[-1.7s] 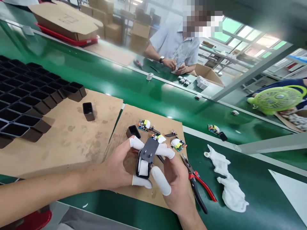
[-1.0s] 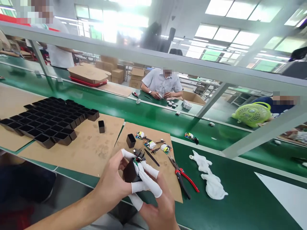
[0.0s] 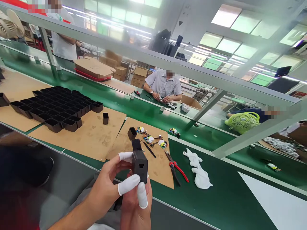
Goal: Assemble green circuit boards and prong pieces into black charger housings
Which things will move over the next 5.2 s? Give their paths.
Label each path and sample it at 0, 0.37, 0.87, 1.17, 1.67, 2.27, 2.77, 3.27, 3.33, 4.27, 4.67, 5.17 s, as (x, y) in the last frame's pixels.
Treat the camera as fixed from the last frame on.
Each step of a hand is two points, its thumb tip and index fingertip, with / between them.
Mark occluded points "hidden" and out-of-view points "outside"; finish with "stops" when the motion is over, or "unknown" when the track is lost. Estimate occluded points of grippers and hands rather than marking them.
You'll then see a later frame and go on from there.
black charger housing: (140, 166) (134, 157) (120, 143) (124, 137) (144, 125) (140, 131) (140, 134) (140, 135) (140, 135) (138, 135) stops
green circuit board with wired prong piece: (137, 146) (130, 140) (120, 128) (124, 126) (145, 116) (141, 122) (140, 123) (139, 123) (139, 123) (136, 122) stops
black tweezers: (150, 149) (150, 149) (150, 149) (150, 149) (150, 149) (161, 140) (157, 144) (155, 143) (154, 144) (148, 145) stops
left hand: (139, 173)/(136, 159) (135, 163)/(129, 150) (121, 151)/(119, 136) (127, 140)/(123, 133) (150, 127)/(143, 122) (144, 134)/(138, 129) (143, 138)/(138, 131) (142, 139)/(139, 130) (142, 140)/(139, 131) (139, 139)/(138, 129) (139, 136)/(138, 128) (138, 135)/(136, 127)
right hand: (142, 180)/(140, 165) (131, 169)/(132, 157) unknown

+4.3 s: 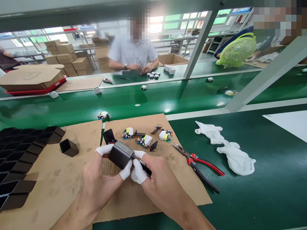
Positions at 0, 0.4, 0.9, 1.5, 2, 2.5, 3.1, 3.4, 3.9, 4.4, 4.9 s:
black charger housing: (121, 155) (120, 153) (118, 154) (114, 147) (119, 155) (124, 159) (122, 161) (125, 159) (120, 155) (94, 167) (92, 182)
green circuit board with wired prong piece: (109, 137) (110, 134) (107, 135) (111, 131) (117, 135) (116, 138) (111, 140) (116, 137) (119, 136) (81, 148) (90, 178)
black tweezers: (143, 167) (142, 163) (141, 164) (164, 171) (174, 181) (154, 176) (147, 176) (147, 179) (166, 169) (166, 166) (167, 169)
left hand: (126, 159)/(116, 148) (123, 156)/(116, 145) (121, 156)/(112, 146) (122, 155)/(110, 140) (123, 161)/(116, 145) (129, 165)/(121, 151) (126, 165)/(116, 153) (125, 163)/(118, 149) (131, 165)/(118, 144) (101, 169)/(91, 159) (100, 190)/(81, 181)
right hand: (136, 162)/(136, 174) (135, 158)/(134, 168) (134, 160)/(133, 172) (153, 163)/(145, 161) (162, 174)/(153, 168) (146, 166)/(137, 169) (138, 167)/(126, 172) (141, 170)/(131, 169) (167, 167)/(160, 157) (164, 167)/(160, 157) (111, 202)/(107, 185)

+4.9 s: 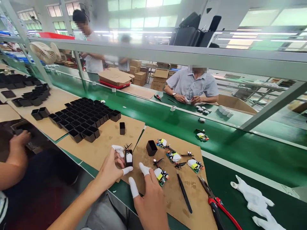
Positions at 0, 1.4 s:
black charger housing: (129, 158) (137, 166)
green circuit board with wired prong piece: (129, 155) (140, 163)
left hand: (131, 167)/(122, 153) (141, 176)/(134, 166)
right hand: (137, 178)/(138, 166) (143, 165)/(139, 157)

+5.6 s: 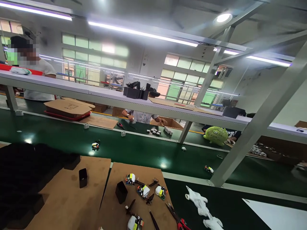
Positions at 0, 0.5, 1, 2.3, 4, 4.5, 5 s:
black charger housing: hidden hidden hidden (114, 225) (120, 150) stops
black charger housing: (83, 178) (83, 178) (83, 178) (83, 178) (88, 166) (105, 175) (108, 192)

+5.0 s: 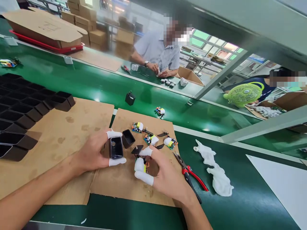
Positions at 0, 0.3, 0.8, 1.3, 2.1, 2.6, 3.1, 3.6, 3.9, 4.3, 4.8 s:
black charger housing: (116, 148) (122, 162) (126, 166) (123, 166) (122, 165) (122, 165) (122, 165) (121, 165) (122, 165) (125, 165) (125, 160)
green circuit board with wired prong piece: (141, 166) (151, 164) (137, 167) (129, 161) (127, 160) (127, 161) (126, 161) (123, 161) (123, 161) (122, 161) (123, 158)
left hand: (125, 158)/(122, 139) (134, 180)/(132, 147) (134, 175)/(138, 153) (132, 173)/(141, 153) (133, 172)/(138, 152) (134, 173)/(135, 157) (132, 173)/(134, 158) (131, 170)/(134, 157) (129, 170)/(134, 159) (127, 172)/(134, 158) (139, 182)/(135, 154)
right hand: (134, 169)/(139, 163) (159, 178)/(152, 149) (144, 214)/(144, 159) (130, 201)/(137, 155) (126, 194)/(135, 155) (126, 191)/(133, 158) (127, 184)/(132, 158) (127, 180)/(129, 157) (126, 179)/(127, 156) (122, 183)/(127, 155) (141, 154)/(138, 151)

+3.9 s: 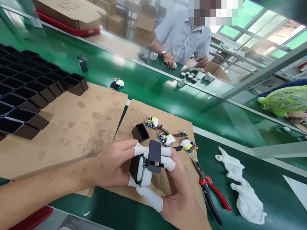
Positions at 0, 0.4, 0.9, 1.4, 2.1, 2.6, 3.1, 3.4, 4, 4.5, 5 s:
black tweezers: hidden hidden hidden hidden (187, 201) (187, 201) (187, 201) (184, 189) outside outside outside
black charger housing: (136, 169) (138, 167) (141, 163) (138, 158) (150, 218) outside (140, 202) (143, 185) (141, 192) (140, 193) (116, 201)
green circuit board with wired prong piece: (144, 171) (145, 170) (144, 163) (144, 156) (138, 175) (128, 203) (133, 174) (139, 161) (137, 164) (134, 163) (133, 175)
left hand: (141, 172)/(148, 160) (137, 173)/(148, 159) (152, 190)/(149, 155) (148, 171)/(144, 154) outside/(140, 210) unknown
right hand: (138, 183)/(143, 159) (132, 188)/(143, 157) (159, 157)/(155, 154) (140, 179)/(136, 170) outside/(154, 202) outside/(149, 219) (207, 207)/(184, 199) (178, 183)/(177, 179) (180, 228)/(174, 223) (175, 228)/(167, 220) (191, 221)/(189, 209)

